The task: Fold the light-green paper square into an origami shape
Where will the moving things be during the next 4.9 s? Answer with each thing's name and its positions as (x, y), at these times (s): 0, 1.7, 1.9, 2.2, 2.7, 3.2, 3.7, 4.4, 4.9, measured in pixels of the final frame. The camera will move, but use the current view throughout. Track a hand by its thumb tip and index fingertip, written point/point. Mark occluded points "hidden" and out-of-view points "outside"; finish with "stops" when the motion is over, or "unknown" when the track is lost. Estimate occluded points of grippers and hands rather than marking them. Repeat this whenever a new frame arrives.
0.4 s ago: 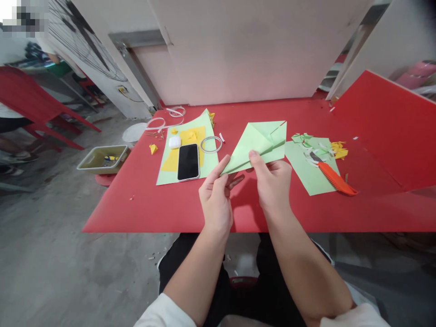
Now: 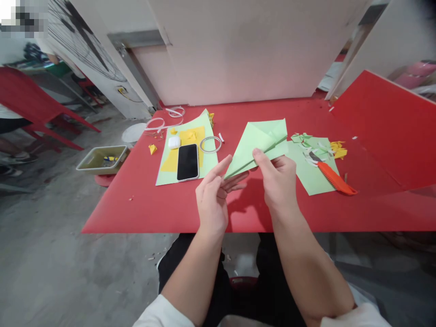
folded light-green origami paper: (258, 144) (268, 150) (269, 149) (272, 147) (273, 147) (257, 145) (256, 158) (243, 155) (234, 165)
left hand: (223, 173)/(230, 156) (260, 208)/(231, 157) (254, 200)/(228, 158) (249, 196)/(228, 157) (245, 196)/(217, 156) (255, 189)/(252, 177) (255, 189)/(256, 184) (244, 179)/(243, 178) (242, 178)/(239, 170)
right hand: (256, 149)/(252, 165) (266, 158)/(276, 180) (265, 159)/(277, 180) (269, 157)/(281, 180) (270, 155)/(280, 179) (259, 162)/(255, 160) (265, 161)/(264, 169) (251, 163)/(250, 162) (241, 176)/(242, 172)

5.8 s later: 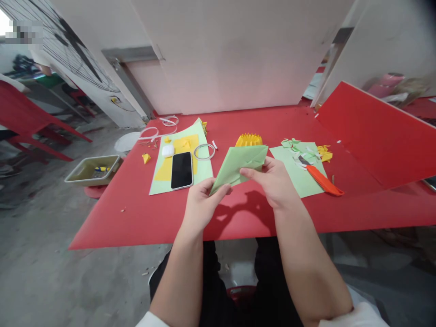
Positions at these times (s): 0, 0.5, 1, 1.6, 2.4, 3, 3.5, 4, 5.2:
folded light-green origami paper: (239, 163) (253, 153) (233, 163) (233, 167) (233, 167) (238, 166) (241, 166) (242, 168) (232, 166)
left hand: (230, 185)/(229, 188) (225, 182)/(214, 165) (229, 181)/(211, 160) (229, 184)/(215, 160) (218, 179)/(198, 158) (210, 180)/(206, 173) (208, 184)/(211, 175) (207, 183)/(207, 168) (227, 184)/(226, 188)
right hand: (239, 171)/(240, 162) (254, 160)/(255, 153) (226, 177)/(226, 168) (239, 172)/(240, 158) (238, 170)/(239, 163) (244, 168)/(244, 163) (248, 167)/(247, 163) (248, 169)/(248, 164) (233, 174)/(239, 158)

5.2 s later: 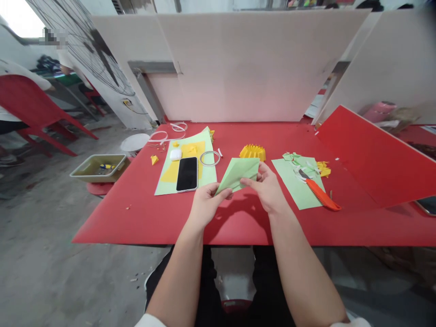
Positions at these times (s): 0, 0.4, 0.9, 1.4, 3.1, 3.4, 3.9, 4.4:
folded light-green origami paper: (238, 174) (241, 180) (240, 187) (253, 209) (258, 221) (251, 216) stops
left hand: (232, 190)/(231, 194) (226, 192)/(230, 191) (225, 187)/(224, 185) (224, 195)/(227, 193) (260, 248)/(255, 223) (258, 247)/(253, 221) (256, 243)/(253, 221) (252, 241)/(252, 222)
right hand: (239, 181)/(245, 166) (250, 184)/(254, 158) (252, 185)/(249, 173) (254, 206)/(247, 193) (255, 223)/(242, 221) (254, 210)/(247, 204) (258, 208)/(253, 212) (258, 215)/(253, 214)

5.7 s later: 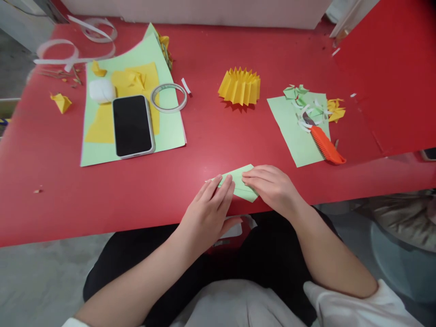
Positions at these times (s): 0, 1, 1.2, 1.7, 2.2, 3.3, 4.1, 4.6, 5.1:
left hand: (238, 218)/(235, 185) (243, 215)/(239, 182) (243, 213)/(239, 183) (244, 213)/(238, 182) (247, 223)/(241, 187) (244, 216)/(240, 187) (243, 214)/(241, 186) (236, 214)/(235, 186) (232, 209)/(225, 179)
right hand: (251, 183)/(242, 181) (256, 179)/(248, 177) (251, 179)/(241, 179) (265, 174)/(260, 170) (251, 183)/(243, 178) (265, 182)/(252, 174) (244, 183)/(233, 175) (244, 184)/(233, 177) (241, 184)/(234, 179)

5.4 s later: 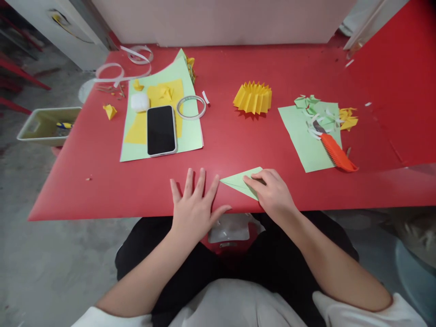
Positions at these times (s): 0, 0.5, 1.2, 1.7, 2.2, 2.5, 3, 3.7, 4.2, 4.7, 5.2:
folded light-green origami paper: (243, 182) (243, 180) (243, 182) (247, 177) (246, 177) (247, 177) (250, 177) (261, 207) (289, 256) (319, 320) (355, 325)
left hand: (226, 203)/(218, 175) (255, 218)/(246, 188) (249, 214)/(236, 184) (249, 214)/(235, 187) (251, 215)/(234, 187) (246, 215)/(235, 187) (240, 212)/(233, 182) (248, 215)/(241, 194) (253, 294)/(242, 245) outside/(278, 322) outside/(267, 321)
right hand: (254, 184)/(243, 179) (252, 183)/(243, 178) (252, 184)/(243, 177) (239, 188)/(230, 180) (239, 189)/(229, 179) (239, 190)/(226, 179) (238, 191)/(230, 184) (276, 224)/(268, 220) (286, 268)/(280, 246) outside/(299, 299) outside/(337, 290)

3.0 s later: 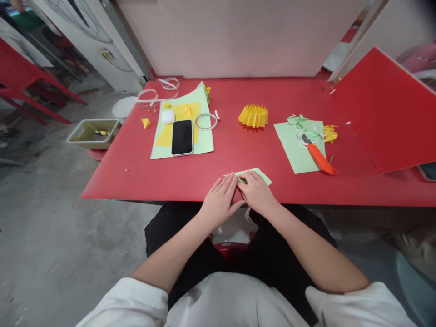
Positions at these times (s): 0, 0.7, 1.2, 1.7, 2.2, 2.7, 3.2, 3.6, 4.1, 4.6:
folded light-green origami paper: (249, 174) (257, 197) (274, 226) (286, 251) (302, 244) (300, 235) (299, 239) (292, 234) (292, 235) (289, 233)
left hand: (240, 201)/(235, 177) (246, 204)/(241, 187) (245, 247)/(239, 213) (257, 261)/(261, 260) (245, 261)/(253, 253) (246, 269)/(239, 228) (239, 257)/(253, 252) (255, 256)/(254, 232) (245, 254)/(252, 233) (252, 255)/(251, 230)
right hand: (239, 185)/(233, 180) (268, 210)/(262, 208) (271, 232)/(268, 220) (274, 253)/(275, 241) (295, 244)/(296, 231) (303, 235)/(305, 218) (298, 232)/(298, 214) (289, 230)/(288, 218) (290, 230)/(290, 217) (288, 230)/(288, 214)

